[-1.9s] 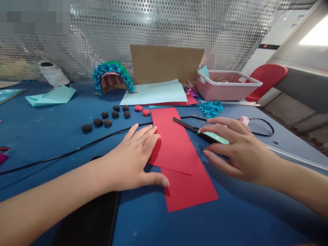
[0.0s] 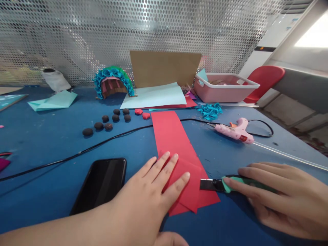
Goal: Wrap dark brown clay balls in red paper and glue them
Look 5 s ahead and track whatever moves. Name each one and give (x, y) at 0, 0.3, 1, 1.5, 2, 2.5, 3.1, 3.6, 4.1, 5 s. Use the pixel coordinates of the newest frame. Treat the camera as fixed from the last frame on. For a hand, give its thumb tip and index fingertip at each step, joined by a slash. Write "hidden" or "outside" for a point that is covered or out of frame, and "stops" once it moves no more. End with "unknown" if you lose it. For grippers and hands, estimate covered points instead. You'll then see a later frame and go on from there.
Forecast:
green utility knife: hidden hidden (217, 171) (214, 168) (194, 153) (188, 141) (164, 142) stops
red paper wrapping square: (186, 182) (186, 184) (184, 180) (184, 178) (182, 175) (177, 172) (176, 167) (183, 182) (189, 152) (184, 164)
dark brown clay ball: (117, 111) (117, 111) (117, 111) (117, 111) (117, 111) (117, 111) (111, 103) (127, 115) (168, 145) (191, 165)
left hand: (198, 245)/(187, 174) outside/(186, 176) outside/(192, 181) outside/(192, 182) outside/(191, 181) (151, 133)/(152, 122) (120, 108)/(118, 107) (162, 116)/(158, 108) (179, 153)/(169, 139) (187, 160)/(188, 156)

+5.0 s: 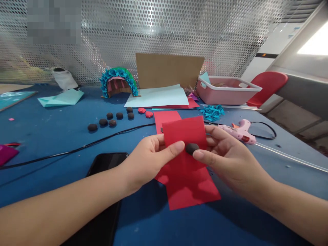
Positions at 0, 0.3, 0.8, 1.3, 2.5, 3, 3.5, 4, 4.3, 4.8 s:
red paper wrapping square: (186, 149) (193, 153) (189, 149) (190, 150) (183, 154) (183, 151) (183, 154) (182, 160) (183, 161) (185, 155)
dark brown clay ball: (192, 148) (195, 153) (192, 149) (190, 152) (186, 161) (184, 151) (185, 157) (181, 159) (184, 159) hidden
left hand: (189, 142)/(189, 143) (192, 144)/(197, 156) (201, 167)/(198, 143) (196, 161)/(193, 141) (194, 153)/(181, 138) (195, 161)/(190, 140) (193, 156)/(186, 137) (189, 149)/(185, 139) (187, 147)/(186, 142) (194, 154)/(195, 158)
right hand: (194, 149)/(191, 131) (193, 157)/(191, 137) (191, 151)/(187, 138) (193, 153)/(185, 147) (192, 148)/(188, 157) (194, 146)/(189, 158) (194, 150)/(193, 166) (205, 160)/(197, 163) (202, 168)/(196, 171) (191, 161)/(201, 158)

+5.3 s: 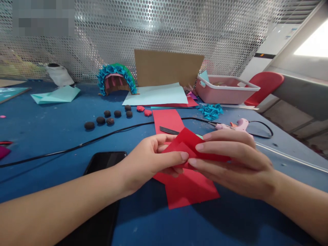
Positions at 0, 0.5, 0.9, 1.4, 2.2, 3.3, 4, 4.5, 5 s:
red paper wrapping square: (187, 150) (189, 152) (188, 154) (185, 154) (183, 160) (187, 157) (197, 175) (187, 167) (192, 164)
left hand: (194, 155)/(187, 144) (197, 156)/(197, 157) (197, 170)/(198, 161) (192, 156)/(185, 150) (197, 180)/(193, 174) (195, 166)/(192, 171) (195, 184)/(196, 185) (192, 160)/(184, 167) (195, 161)/(192, 172)
right hand: (199, 161)/(193, 166) (200, 168)/(197, 173) (192, 162)/(196, 157) (195, 165)/(193, 167) (195, 174)/(194, 178) (195, 169)/(199, 180) (189, 178)/(190, 157) (198, 174)/(190, 174) (201, 171)/(195, 177)

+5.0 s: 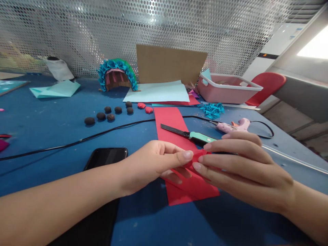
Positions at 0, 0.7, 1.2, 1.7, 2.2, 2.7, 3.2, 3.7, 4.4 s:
red paper wrapping square: (197, 160) (194, 168) (195, 170) (189, 164) (186, 161) (189, 172) (192, 173) (194, 152) (194, 151)
left hand: (200, 157)/(196, 168) (206, 165)/(197, 167) (197, 175)/(197, 170) (200, 163)/(195, 161) (197, 167)/(194, 160) (198, 177)/(192, 162) (199, 179)/(194, 152) (194, 155)/(185, 139) (198, 165)/(197, 153)
right hand: (205, 167)/(200, 173) (202, 174)/(198, 182) (189, 168)/(196, 154) (202, 176)/(198, 174) (194, 167)/(193, 159) (204, 173)/(196, 173) (213, 177)/(197, 178) (201, 170)/(203, 160) (191, 161)/(192, 165)

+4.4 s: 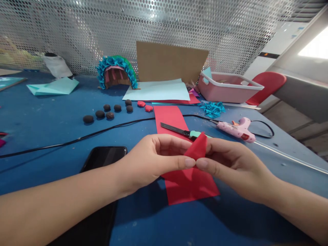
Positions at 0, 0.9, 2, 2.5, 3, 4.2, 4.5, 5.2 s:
red paper wrapping square: (197, 150) (192, 165) (194, 176) (192, 167) (194, 167) (193, 155) (197, 153) (201, 164)
left hand: (201, 165)/(200, 152) (201, 167)/(201, 167) (202, 173)/(205, 177) (200, 167)/(202, 170) (204, 177)/(204, 165) (194, 155)/(194, 148) (199, 157)/(194, 151) (208, 171)/(210, 166)
right hand: (193, 161)/(194, 165) (208, 173)/(199, 179) (204, 174)/(204, 186) (198, 169)/(196, 178) (189, 172)/(200, 156) (198, 160)/(199, 148) (200, 156)/(197, 149) (207, 163)/(200, 168)

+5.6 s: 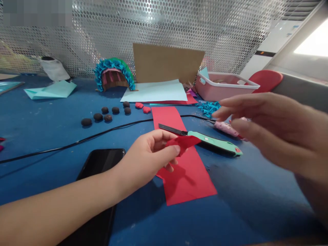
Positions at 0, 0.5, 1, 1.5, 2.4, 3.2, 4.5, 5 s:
red paper wrapping square: (181, 144) (176, 135) (168, 132) (170, 135) (170, 136) (170, 135) (190, 153) (183, 153)
pink hot glue gun: (229, 128) (232, 128) (252, 129) (219, 158) (222, 158) (231, 157) (228, 124) (228, 124)
left hand: (184, 146)/(180, 146) (177, 136)/(174, 135) (172, 133)/(167, 132) (174, 138)/(168, 134) (175, 139)/(169, 134) (174, 138)/(170, 134) (190, 157)/(193, 149) (191, 152)/(194, 152)
right hand: (233, 124)/(220, 105) (238, 123)/(229, 123) (225, 131)/(225, 121) (209, 152)/(210, 149) (214, 152)/(213, 150) (219, 148)/(223, 148) (203, 152)/(193, 148) (195, 153)/(188, 160)

